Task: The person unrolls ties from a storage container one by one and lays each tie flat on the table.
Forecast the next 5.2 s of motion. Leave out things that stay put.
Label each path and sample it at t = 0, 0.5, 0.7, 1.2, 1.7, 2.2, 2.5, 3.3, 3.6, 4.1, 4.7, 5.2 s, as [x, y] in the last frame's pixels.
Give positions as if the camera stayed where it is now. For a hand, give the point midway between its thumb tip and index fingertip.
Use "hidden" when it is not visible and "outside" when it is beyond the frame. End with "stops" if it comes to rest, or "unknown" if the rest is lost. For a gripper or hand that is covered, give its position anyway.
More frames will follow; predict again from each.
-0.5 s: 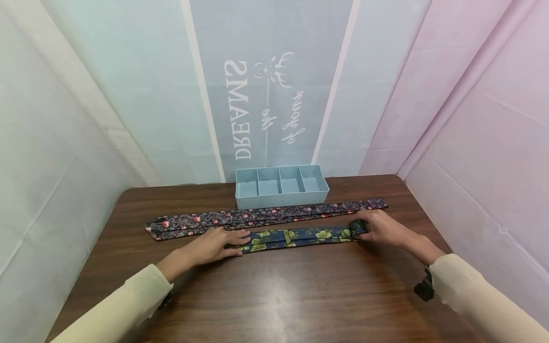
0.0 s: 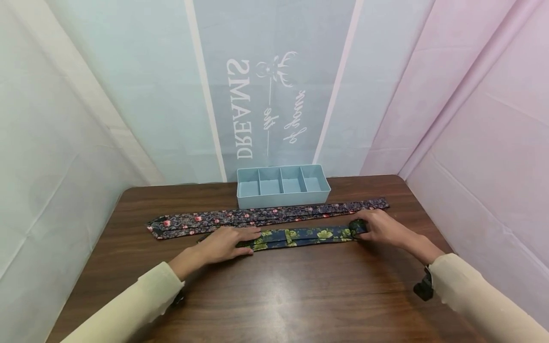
navy tie with green flowers: [287, 238] [290, 237] [291, 238] [292, 238] [287, 237] [283, 238] [281, 238] [273, 235] [271, 235] [270, 235] [275, 236] [276, 235]
left hand: [261, 246] [296, 240] [299, 240] [297, 243] [288, 244] [282, 244] [279, 245] [261, 242] [257, 242] [263, 240] [289, 240] [288, 240]

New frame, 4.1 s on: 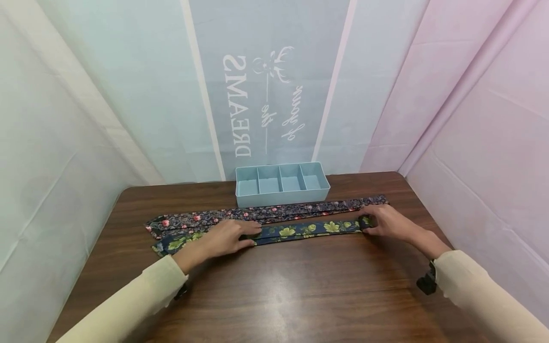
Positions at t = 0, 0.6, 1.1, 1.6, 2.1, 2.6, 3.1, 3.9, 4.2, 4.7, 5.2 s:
left hand: [262, 238] [289, 238] stops
right hand: [366, 224] [365, 225] [366, 224] [372, 222] [379, 222] [383, 221] [388, 220] [392, 219] stops

